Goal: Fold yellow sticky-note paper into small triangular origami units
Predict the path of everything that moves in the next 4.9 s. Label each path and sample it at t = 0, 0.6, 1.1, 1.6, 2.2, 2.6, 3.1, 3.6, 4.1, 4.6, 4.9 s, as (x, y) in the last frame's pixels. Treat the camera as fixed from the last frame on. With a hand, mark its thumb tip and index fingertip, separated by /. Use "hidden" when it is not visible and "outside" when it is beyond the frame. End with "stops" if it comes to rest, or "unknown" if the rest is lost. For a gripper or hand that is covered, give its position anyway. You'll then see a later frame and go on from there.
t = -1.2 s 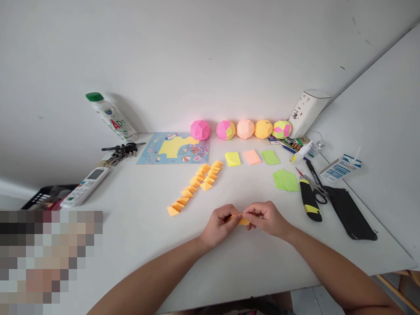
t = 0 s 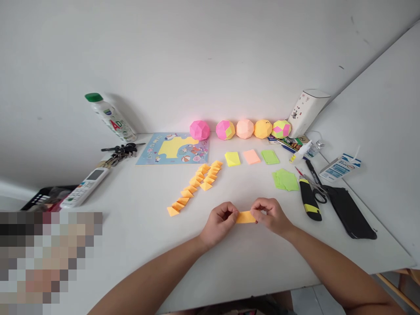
left hand: (239, 211)/(236, 218) (242, 219)/(239, 223) (238, 210)/(234, 216) (237, 210)/(235, 213) (240, 213)/(239, 216) (245, 219)/(242, 212) (240, 214)/(237, 209) (241, 219)/(246, 204) (243, 217)/(247, 211) (242, 216)/(247, 216) (242, 218)/(248, 215)
right hand: (252, 211)/(255, 218) (248, 220)/(248, 224) (251, 207)/(251, 207) (253, 207)/(255, 211) (244, 213)/(247, 215) (244, 215)/(249, 214) (246, 212)/(247, 212) (245, 215)/(250, 219) (245, 215)/(250, 213) (246, 214)/(247, 211) (247, 213)/(247, 212)

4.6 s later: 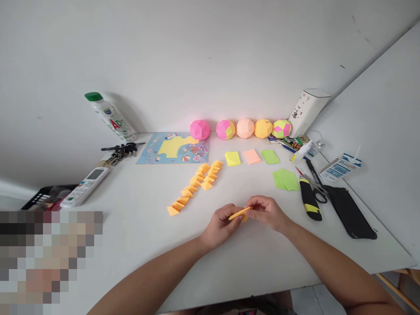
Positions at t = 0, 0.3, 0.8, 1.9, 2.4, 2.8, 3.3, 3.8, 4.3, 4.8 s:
yellow-orange folded sticky note: (241, 214) (241, 214) (241, 216) (241, 218) (242, 217) (242, 218) (244, 220) (243, 218) (244, 221) (245, 224)
left hand: (242, 216)/(248, 215) (242, 218)/(248, 215) (244, 217)/(248, 221) (242, 216)/(246, 219) (241, 213)/(243, 218) (242, 213)/(242, 217) (241, 210)/(238, 216) (235, 207)/(234, 212) (242, 212)/(238, 215) (242, 215)/(237, 219)
right hand: (246, 213)/(247, 211) (247, 213)/(247, 211) (247, 212)/(247, 212) (247, 211)/(246, 215) (247, 210)/(242, 207) (245, 212)/(241, 213) (246, 212)/(243, 217) (246, 212)/(243, 215) (246, 213)/(243, 217) (244, 216)/(243, 222)

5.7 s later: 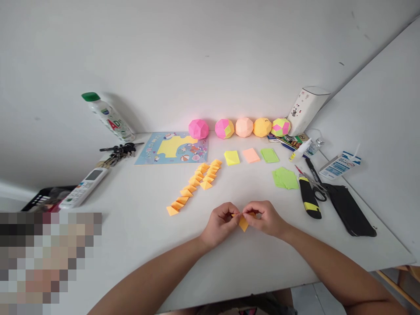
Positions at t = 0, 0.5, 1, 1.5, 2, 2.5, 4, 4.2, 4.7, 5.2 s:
yellow-orange folded sticky note: (243, 222) (242, 220) (245, 212) (243, 214) (241, 214) (241, 216) (240, 214) (239, 213) (241, 216) (241, 218)
left hand: (242, 215)/(237, 219) (239, 208)/(236, 214) (232, 202)/(232, 203) (235, 206)/(235, 200) (237, 211)/(240, 200) (239, 213)/(243, 204) (239, 213)/(240, 205) (239, 211)/(240, 205) (239, 211)/(239, 214) (240, 212)/(239, 215)
right hand: (246, 216)/(245, 220) (245, 212)/(243, 214) (248, 206)/(247, 211) (248, 204)/(245, 204) (246, 210)/(243, 206) (246, 210)/(242, 208) (247, 212)/(240, 211) (245, 214)/(239, 210) (244, 212)/(241, 210) (244, 212)/(243, 216)

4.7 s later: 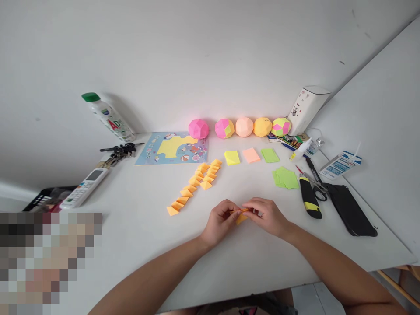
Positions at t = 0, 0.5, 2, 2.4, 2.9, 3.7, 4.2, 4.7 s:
yellow-orange folded sticky note: (241, 216) (242, 218) (246, 208) (239, 208) (242, 210) (239, 208) (238, 212) (239, 212)
left hand: (240, 211)/(239, 214) (240, 212)/(240, 215) (238, 208)/(236, 212) (240, 211)/(237, 200) (238, 208)/(234, 211) (239, 209)/(234, 196) (241, 212)/(239, 203) (242, 212)/(239, 203)
right hand: (244, 212)/(241, 210) (244, 212)/(244, 216) (252, 201)/(255, 206) (248, 210)/(246, 215) (245, 207)/(242, 200) (245, 209)/(241, 202) (245, 211)/(241, 206) (246, 211)/(241, 207)

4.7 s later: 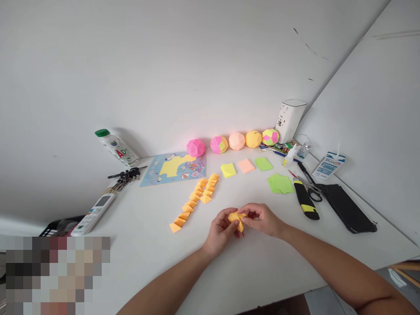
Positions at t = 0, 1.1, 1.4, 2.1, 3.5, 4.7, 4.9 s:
yellow-orange folded sticky note: (237, 220) (237, 220) (236, 221) (236, 218) (237, 219) (240, 229) (240, 225)
left hand: (239, 220)/(237, 212) (239, 220)/(238, 212) (239, 221)/(238, 212) (237, 217)/(237, 212) (239, 218)/(239, 221) (241, 221)/(237, 227) (238, 218)/(236, 226)
right hand: (243, 219)/(239, 216) (243, 219)/(239, 217) (242, 219)/(239, 218) (241, 222)/(236, 219) (241, 218)/(240, 221) (244, 227)/(248, 229) (245, 223)/(249, 226)

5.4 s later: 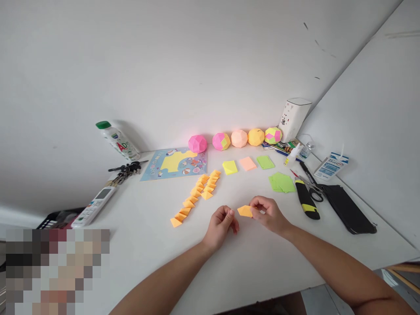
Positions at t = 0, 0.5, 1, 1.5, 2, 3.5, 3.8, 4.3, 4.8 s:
yellow-orange folded sticky note: (245, 211) (239, 216) (239, 218) (241, 222) (240, 224) (241, 215) stops
left hand: (233, 209)/(231, 219) (236, 212)/(238, 219) (235, 210)/(240, 221) (239, 212)/(240, 221) (237, 214)/(240, 224) (243, 216)/(241, 224) stops
right hand: (252, 209)/(254, 214) (243, 228)/(239, 222) (243, 216)/(244, 214) (243, 215)/(243, 212) (242, 219)/(241, 215) (242, 214)/(244, 218) (242, 215)/(245, 221) stops

